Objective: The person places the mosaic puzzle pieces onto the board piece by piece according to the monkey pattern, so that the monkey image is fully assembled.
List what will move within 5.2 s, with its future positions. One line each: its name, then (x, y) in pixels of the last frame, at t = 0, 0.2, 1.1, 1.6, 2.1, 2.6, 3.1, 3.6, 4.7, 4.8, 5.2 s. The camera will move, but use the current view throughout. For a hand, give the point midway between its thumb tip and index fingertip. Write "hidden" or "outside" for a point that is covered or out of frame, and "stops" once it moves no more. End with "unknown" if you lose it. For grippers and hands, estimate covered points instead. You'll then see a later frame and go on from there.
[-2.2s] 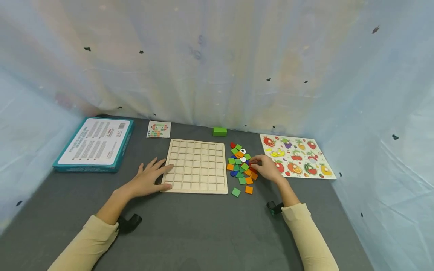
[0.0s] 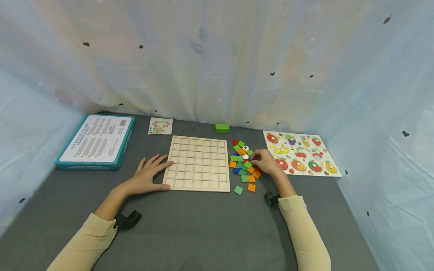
blue semicircle tile: (251, 158) (252, 154) hidden hidden hidden (221, 156) stops
orange square tile: (242, 151) (242, 151) (242, 151) (242, 151) (242, 151) (242, 151) (242, 151) hidden (241, 152) (240, 151) (221, 151)
right hand: (249, 160) (248, 154) (227, 147) (217, 153) (217, 155) (219, 155) (216, 166) (234, 156) (238, 153) (237, 152) (218, 149)

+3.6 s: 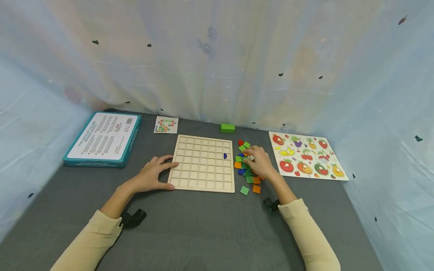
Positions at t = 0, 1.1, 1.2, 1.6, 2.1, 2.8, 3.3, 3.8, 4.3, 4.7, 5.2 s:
orange square tile: hidden (246, 153) (246, 152) (226, 151) (219, 154) stops
red quarter-circle tile: (265, 166) (265, 166) (265, 166) (265, 166) (265, 166) (265, 166) (265, 166) (264, 165) (260, 164) (246, 150) (222, 149)
right hand: (239, 156) (243, 153) (243, 153) (223, 150) (214, 152) (212, 162) (227, 156) (259, 165) (256, 165) (242, 149) (218, 146)

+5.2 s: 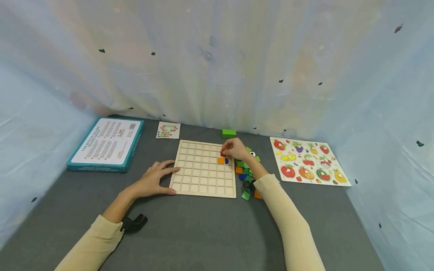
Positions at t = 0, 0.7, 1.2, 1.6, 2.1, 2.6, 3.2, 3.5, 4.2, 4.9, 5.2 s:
red quarter-circle tile: (267, 177) (267, 177) (267, 177) (266, 177) (266, 177) (266, 176) (254, 163) (229, 166) (223, 167) stops
right hand: (220, 152) (217, 152) (214, 161) (246, 163) (263, 178) (263, 178) (249, 164) (225, 166) (220, 168) (216, 178) (227, 174)

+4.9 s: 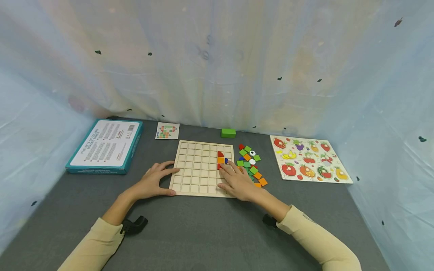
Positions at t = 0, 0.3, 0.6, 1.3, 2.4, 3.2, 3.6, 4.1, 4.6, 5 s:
green square tile: (251, 184) (251, 184) (251, 184) (250, 185) (213, 165) stops
right hand: (216, 178) (227, 174) (255, 172) (248, 186) (210, 165) (227, 162) (249, 161) (249, 164) (252, 160) (249, 163)

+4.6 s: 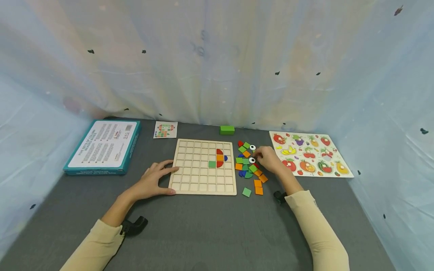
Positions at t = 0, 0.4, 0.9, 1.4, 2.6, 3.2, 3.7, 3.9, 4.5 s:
round white eye tile: (252, 160) (252, 160) (226, 153) (212, 157) stops
lime green square tile: (256, 154) (256, 154) (256, 154) (256, 154) (256, 151) (216, 147) (212, 151) stops
right hand: (252, 157) (248, 160) (221, 153) (207, 157) (254, 153) (215, 146) (209, 149) (206, 151) (217, 159)

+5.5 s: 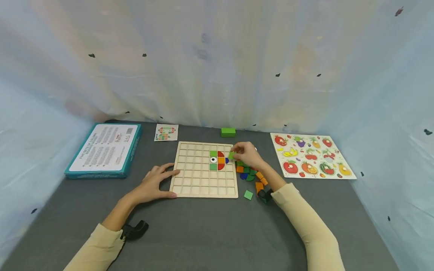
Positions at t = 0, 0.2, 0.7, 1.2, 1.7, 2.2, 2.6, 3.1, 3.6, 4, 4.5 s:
lime green square tile: (231, 155) (214, 149) (206, 153) stops
lime green square tile: (239, 163) (239, 163) (239, 163) (239, 163) (240, 162) (240, 162) (240, 162) (217, 150) (197, 152) stops
right hand: (229, 155) (211, 148) (202, 152) (215, 147) (237, 162) (238, 164) (236, 164) (212, 150) (192, 151) (197, 150) (200, 164)

